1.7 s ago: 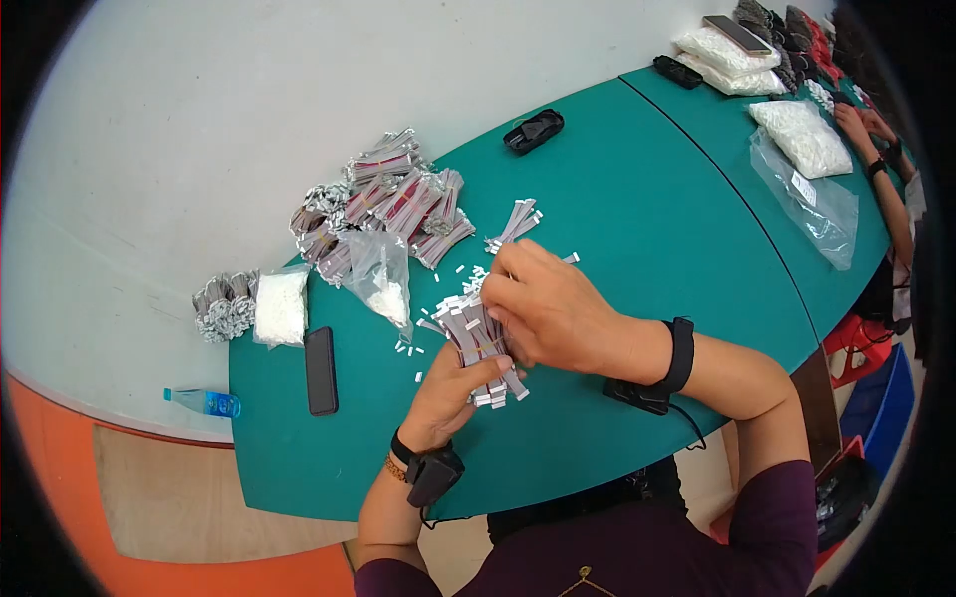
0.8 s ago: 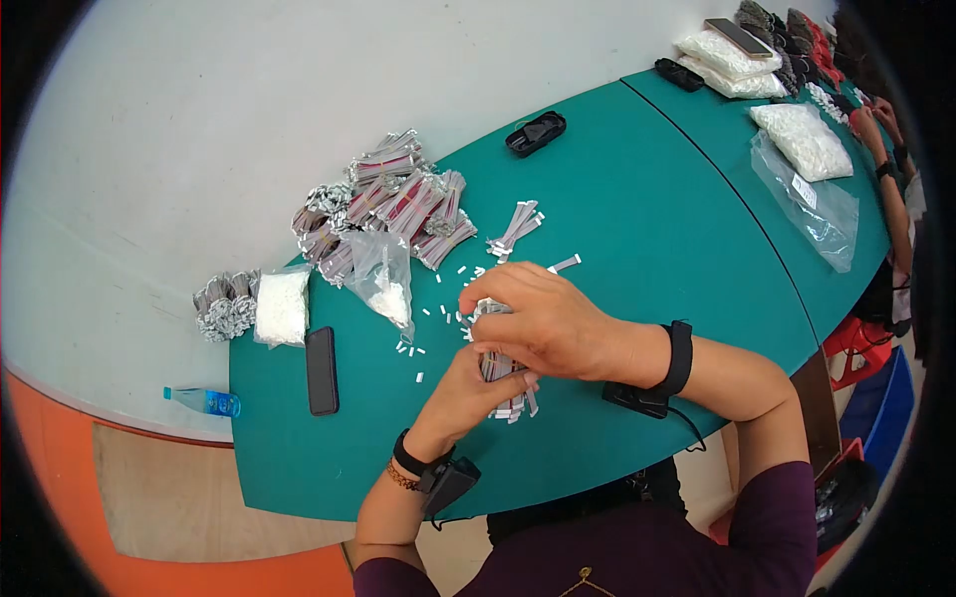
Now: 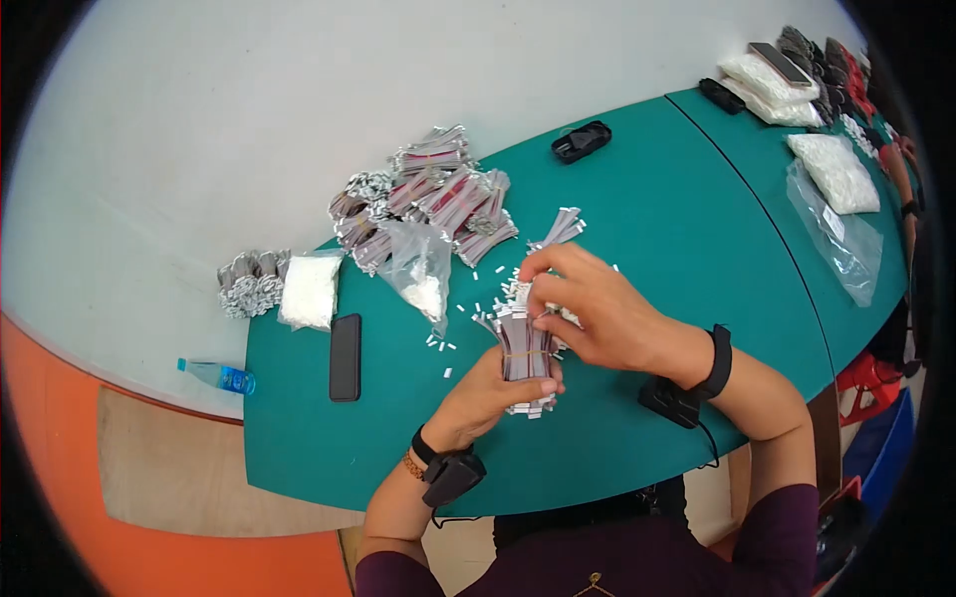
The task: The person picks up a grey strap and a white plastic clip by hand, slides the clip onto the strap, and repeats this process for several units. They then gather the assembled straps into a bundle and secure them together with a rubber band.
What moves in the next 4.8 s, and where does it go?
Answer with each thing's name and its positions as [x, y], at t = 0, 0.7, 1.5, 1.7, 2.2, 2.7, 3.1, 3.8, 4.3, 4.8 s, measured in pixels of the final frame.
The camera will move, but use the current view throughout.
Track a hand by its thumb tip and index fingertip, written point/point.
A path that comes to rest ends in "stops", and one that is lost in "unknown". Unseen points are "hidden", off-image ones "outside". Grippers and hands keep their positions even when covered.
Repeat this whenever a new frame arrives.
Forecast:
bundle of grey straps with white clips: [524, 355] [354, 238] [375, 257] stops
bundle of grey and red straps without clips: [460, 201] [460, 201] [460, 201] [460, 201] [460, 201] [465, 197] [454, 203] [549, 350] [564, 375] [576, 382]
left hand: [554, 384]/[556, 353] [362, 263]/[345, 234] [379, 276]/[378, 250] [378, 286]/[369, 253] [362, 273]/[361, 252] [463, 217]/[457, 187] [460, 221]/[444, 187] [570, 383]/[565, 332] [570, 393]/[587, 364] [596, 402]/[598, 371]
right hand: [546, 328]/[545, 314] [542, 308]/[532, 292] [540, 323]/[538, 315] [537, 351]/[525, 339] [529, 563]/[528, 580] [567, 415]/[544, 420] [581, 258]/[575, 251] [574, 359]/[575, 346] [581, 374]/[585, 362] [590, 358]/[595, 345]

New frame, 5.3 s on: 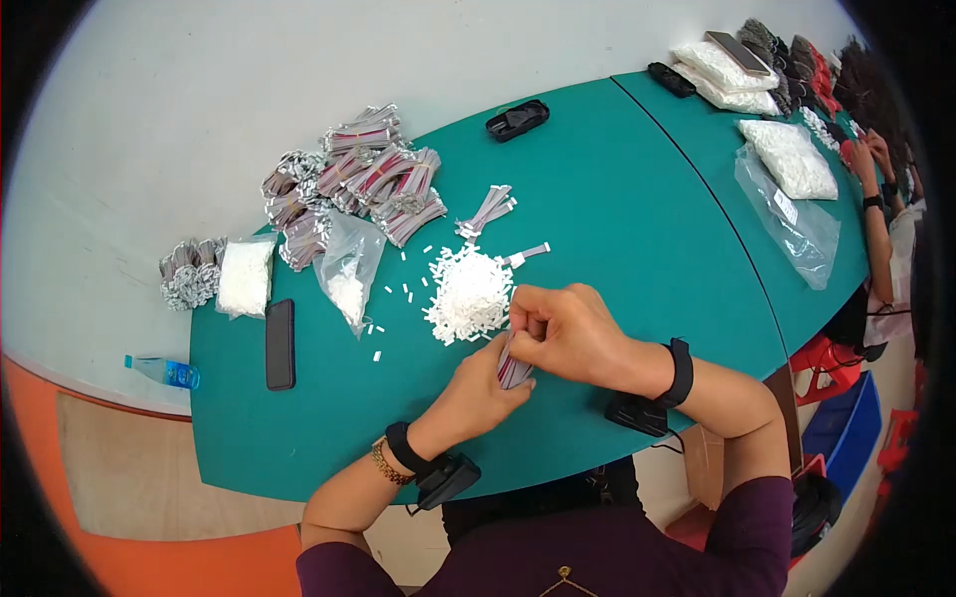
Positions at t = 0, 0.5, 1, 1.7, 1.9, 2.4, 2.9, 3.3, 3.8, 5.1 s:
bundle of grey and red straps without clips: [514, 363] [516, 358] [489, 367] [502, 356] [498, 357] [530, 355] [518, 342] [517, 350] [511, 345] [483, 352]
red rubber band: [517, 331] [523, 315] [547, 268] [571, 264] stops
grey strap: hidden hidden hidden hidden hidden hidden hidden hidden [528, 341] [481, 304]
left hand: [538, 383]/[528, 352] [528, 386]/[525, 348] [501, 396]/[501, 370] [503, 388]/[500, 329] [500, 394]/[500, 339] [526, 389]/[539, 343] [530, 384]/[516, 314] [509, 380]/[495, 357] [524, 424]/[518, 403] [462, 302]/[470, 288]
right hand: [521, 334]/[529, 326] [524, 318]/[527, 317] [558, 261]/[559, 266] [591, 222]/[586, 220] [583, 222]/[574, 219] [521, 289]/[512, 281] [533, 316]/[526, 305] [537, 344]/[537, 334] [529, 346]/[526, 336] [473, 298]/[468, 310]

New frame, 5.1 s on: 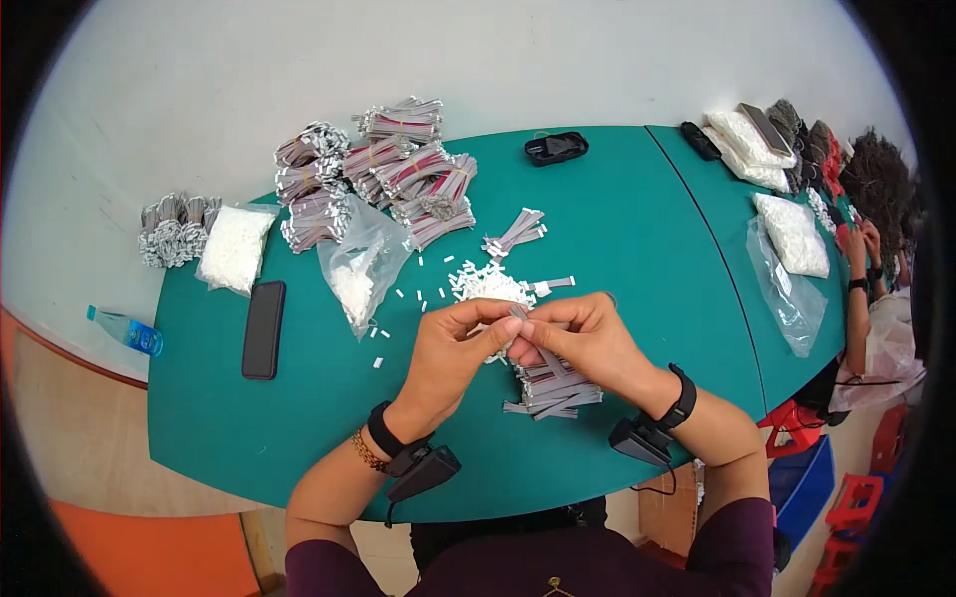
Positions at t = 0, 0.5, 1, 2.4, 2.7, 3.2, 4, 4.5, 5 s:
grey strap: [532, 331] [530, 333] [532, 336] [527, 347] stops

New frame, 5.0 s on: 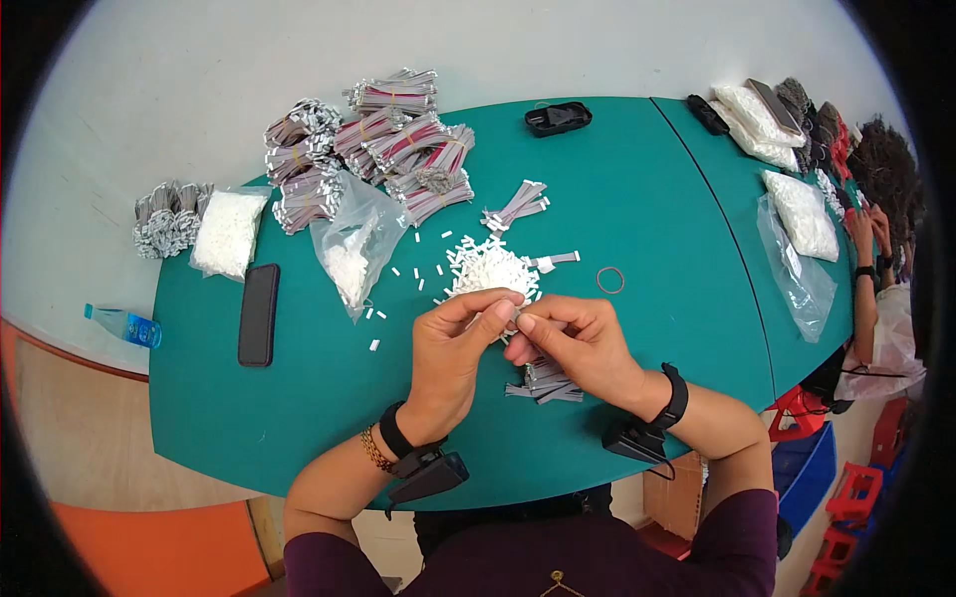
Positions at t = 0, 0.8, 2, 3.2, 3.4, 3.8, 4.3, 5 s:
grey strap: [527, 331] [530, 319] [523, 327] [519, 325] [517, 326] [530, 298] [529, 297] [504, 300]
small white plastic clip: hidden hidden hidden hidden hidden hidden [476, 319] [482, 295]
left hand: [504, 310]/[513, 297] [519, 315]/[529, 294] [511, 314]/[526, 296] [508, 312]/[520, 301] [506, 310]/[518, 306] [488, 311]/[489, 294] [486, 328]/[485, 314] [474, 301]/[482, 283]
right hand: [528, 322]/[511, 330] [534, 316]/[526, 331] [526, 327]/[517, 335] [522, 324]/[514, 335] [521, 324]/[510, 336] [538, 299]/[528, 310] [536, 296]/[526, 308] [509, 301]/[503, 315]

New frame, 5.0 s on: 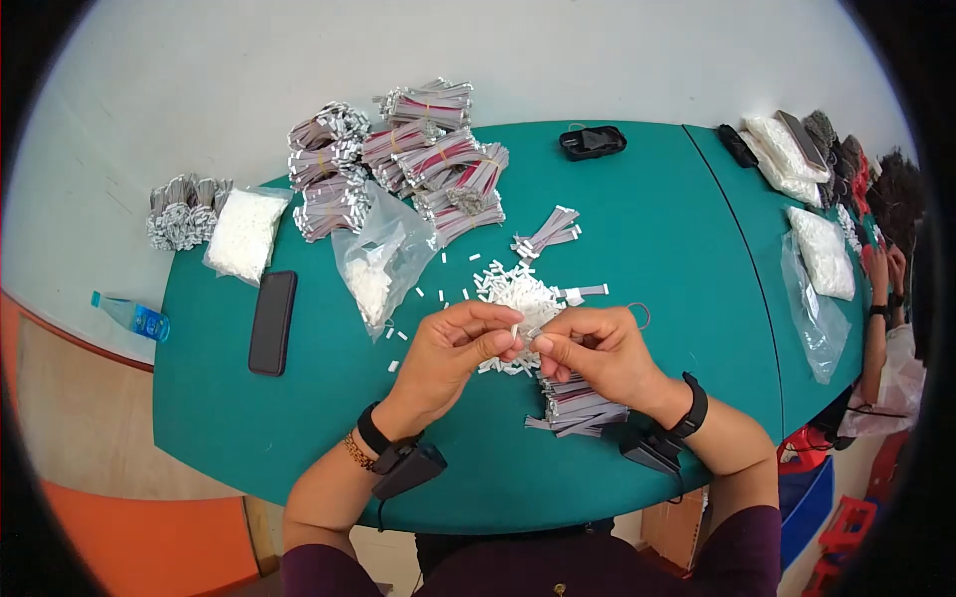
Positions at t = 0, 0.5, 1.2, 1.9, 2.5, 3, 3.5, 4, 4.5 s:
grey strap: [538, 339] [532, 348] [530, 354] stops
small white plastic clip: [515, 331] [516, 334] [522, 347] stops
left hand: [507, 338]/[515, 319] [510, 345]/[521, 319] [517, 358]/[527, 335] [519, 361]/[530, 339] [519, 363]/[523, 340] [515, 360]/[524, 341] stops
right hand: [543, 341]/[535, 354] [539, 354]/[533, 366] [536, 360]/[530, 371] stops

